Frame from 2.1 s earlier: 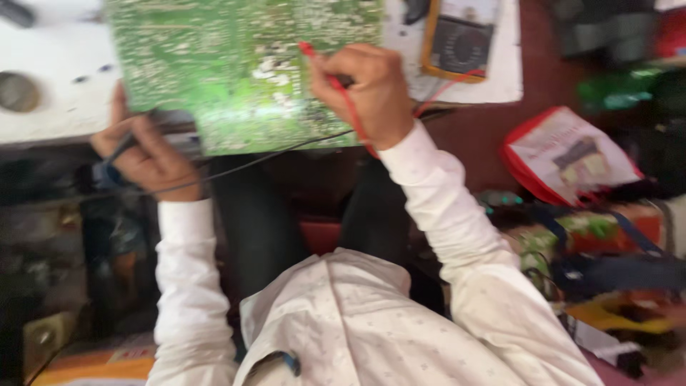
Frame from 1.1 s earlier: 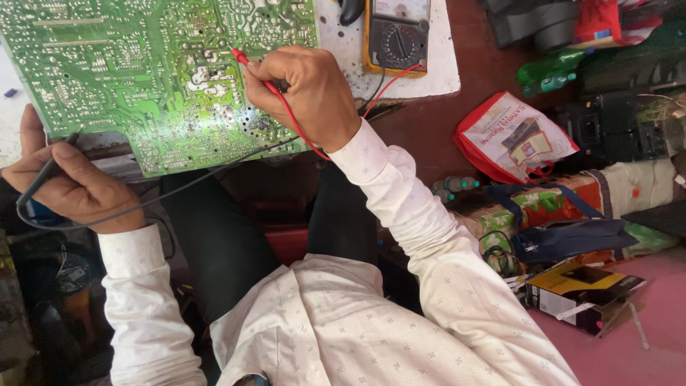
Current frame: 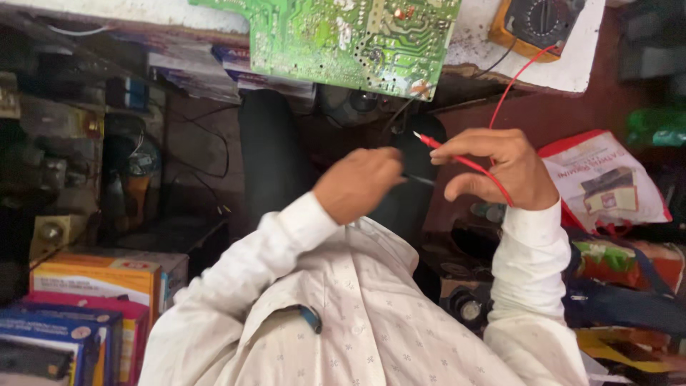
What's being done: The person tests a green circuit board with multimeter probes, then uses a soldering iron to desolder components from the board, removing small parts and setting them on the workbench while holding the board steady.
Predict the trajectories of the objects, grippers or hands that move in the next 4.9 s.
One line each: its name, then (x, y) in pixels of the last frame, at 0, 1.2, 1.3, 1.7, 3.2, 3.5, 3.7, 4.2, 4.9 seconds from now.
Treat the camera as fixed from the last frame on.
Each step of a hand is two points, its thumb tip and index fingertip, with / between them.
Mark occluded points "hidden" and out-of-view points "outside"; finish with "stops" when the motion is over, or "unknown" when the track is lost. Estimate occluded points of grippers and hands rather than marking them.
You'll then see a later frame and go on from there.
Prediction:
green circuit board: (343, 27) (343, 27) (343, 27) (343, 27) outside outside outside outside (497, 44)
black multimeter probe: (409, 177) hidden hidden (370, 236) hidden hidden hidden hidden hidden
yellow screwdriver: hidden hidden hidden hidden hidden outside (605, 16) (580, 26) (536, 43)
right hand: (442, 194)/(440, 151) (480, 167)/(481, 152) (475, 167)/(477, 152) (297, 240)/(288, 230) outside outside (630, 17)/(617, 4) outside (520, 50)/(536, 37)

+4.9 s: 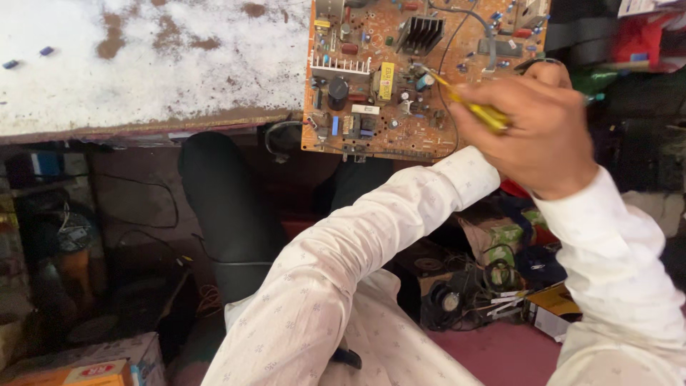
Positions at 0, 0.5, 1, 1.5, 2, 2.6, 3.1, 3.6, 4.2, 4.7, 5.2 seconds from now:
green circuit board: (423, 64) (422, 72) (432, 73) (435, 72) (434, 71) (426, 62) (428, 65) (430, 66) (453, 22) (273, 47) (262, 48)
yellow screwdriver: (472, 105) (426, 83) (419, 75) (419, 71) (420, 74) (427, 80) (419, 74) (419, 74) (501, 97) (585, 121) (425, 107)
left hand: (545, 128)/(557, 104) (527, 141)/(537, 118) (535, 142)/(544, 121) (538, 146)/(546, 125) (535, 146)/(542, 127) (532, 145)/(538, 127) (525, 147)/(530, 130) (528, 147)/(532, 131) (641, 32)/(640, 7) outside (95, 50)/(80, 19)
right hand: (459, 111)/(471, 100) (412, 85)/(428, 82) (408, 71)/(421, 70) (410, 68)/(422, 67) (411, 69)/(425, 80) (418, 73)/(431, 82) (407, 66)/(422, 74) (407, 63)/(424, 76) (636, 173)/(629, 179) (600, 146)/(590, 137) (435, 123)/(427, 116)

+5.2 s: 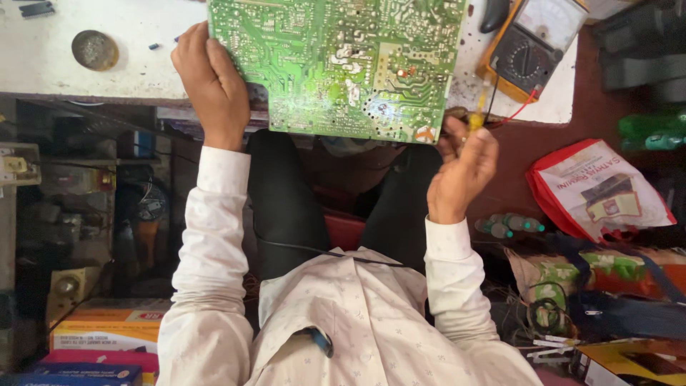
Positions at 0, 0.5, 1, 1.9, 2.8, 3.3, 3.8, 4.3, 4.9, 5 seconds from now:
green circuit board: (338, 48) (322, 32) stops
yellow screwdriver: (476, 118) (427, 136) (346, 148) (160, 95) (277, 82) (426, 61) (423, 53) (425, 51) (379, 82) (331, 99)
small round metal tin: (95, 50) (95, 50) (111, 67) (137, 96) (129, 83) (129, 85) (129, 83) (132, 84) (121, 73) (113, 65)
left hand: (213, 42)/(208, 20) (160, 113)/(136, 104) (127, 60)/(79, 55) (146, 104)/(121, 100) (140, 96)/(110, 94) (142, 94)/(107, 98) (141, 93)/(108, 99) (141, 93)/(110, 97) (130, 83)/(97, 84) (120, 79)/(88, 77)
right hand: (484, 134)/(477, 127) (423, 142)/(433, 132) (330, 148)/(330, 131) (145, 103)/(129, 92) (281, 71)/(279, 85) (418, 65)/(425, 49) (416, 54)/(422, 42) (417, 53)/(425, 43) (371, 89)/(378, 61) (320, 107)/(312, 81)

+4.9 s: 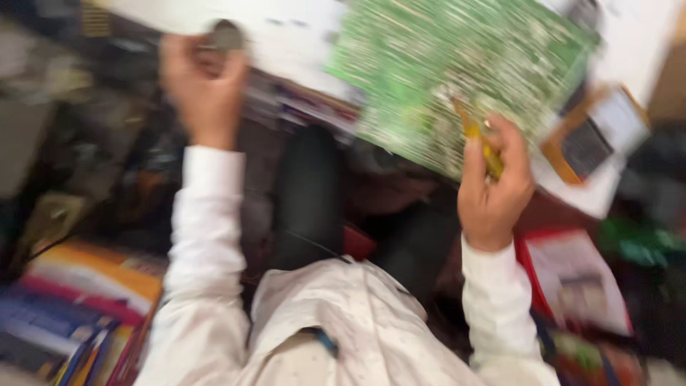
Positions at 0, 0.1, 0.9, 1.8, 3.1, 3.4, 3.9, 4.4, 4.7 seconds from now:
yellow screwdriver: (475, 134) (430, 135) outside (276, 45) stops
small round metal tin: (225, 38) (219, 28) (219, 21) stops
yellow soldering iron: hidden hidden outside (554, 260) (597, 228) (549, 179) (558, 201) (569, 228) (577, 247)
left hand: (237, 52)/(209, 42) (231, 45)/(204, 34) outside (347, 218)/(342, 208) (458, 196)/(469, 201) (465, 183)/(473, 181) (361, 179)/(358, 169) (339, 200)/(325, 158) (337, 207)/(330, 154)
right hand: (475, 140)/(492, 119) (426, 140)/(431, 116) (244, 32)/(247, 12) (536, 248)/(546, 224) (584, 227)/(590, 216) (526, 157)/(541, 156) unknown

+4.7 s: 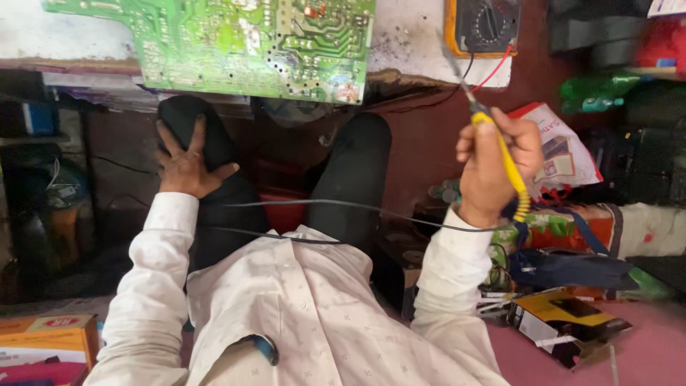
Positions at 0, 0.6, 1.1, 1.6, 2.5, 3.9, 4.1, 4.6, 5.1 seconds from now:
yellow soldering iron: (482, 120) (442, 89) (441, 86) (442, 88) (455, 107) (406, 12) (403, 9) stops
right hand: (487, 123)/(496, 116) (444, 82)/(444, 91) (447, 79)/(446, 89) (450, 82)/(447, 93) (478, 98)/(462, 124) outside/(425, 17) outside/(419, 11) stops

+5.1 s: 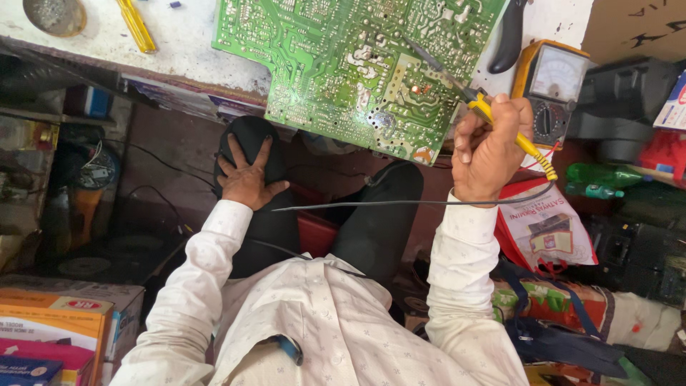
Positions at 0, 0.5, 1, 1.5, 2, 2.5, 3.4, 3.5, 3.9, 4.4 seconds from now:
green circuit board: (356, 54) (356, 54) (356, 54) (349, 49) (413, 83) (616, 75) (450, 49) (419, 45) (381, 35) (380, 34)
yellow soldering iron: (483, 106) (490, 108) (516, 147) (392, 152) (394, 124) (616, 198) (465, 146) (429, 142) (368, 125) (372, 123)
left hand: (288, 187)/(269, 138) (287, 186)/(269, 137) (270, 117)/(243, 94) (237, 26)/(224, 18) (299, 29)/outside (446, 129)/(469, 87) (426, 66)/(452, 75) (412, 87)/(429, 85) (343, 99)/(366, 103) (329, 106)/(354, 109)
right hand: (507, 97)/(496, 113) (514, 101)/(506, 116) (541, 165)/(538, 152) (349, 176)/(374, 161) (350, 134)/(382, 130) (587, 175)/(639, 177) (407, 137)/(453, 150) (375, 144)/(411, 148) (334, 137)/(360, 136) (332, 137)/(362, 135)

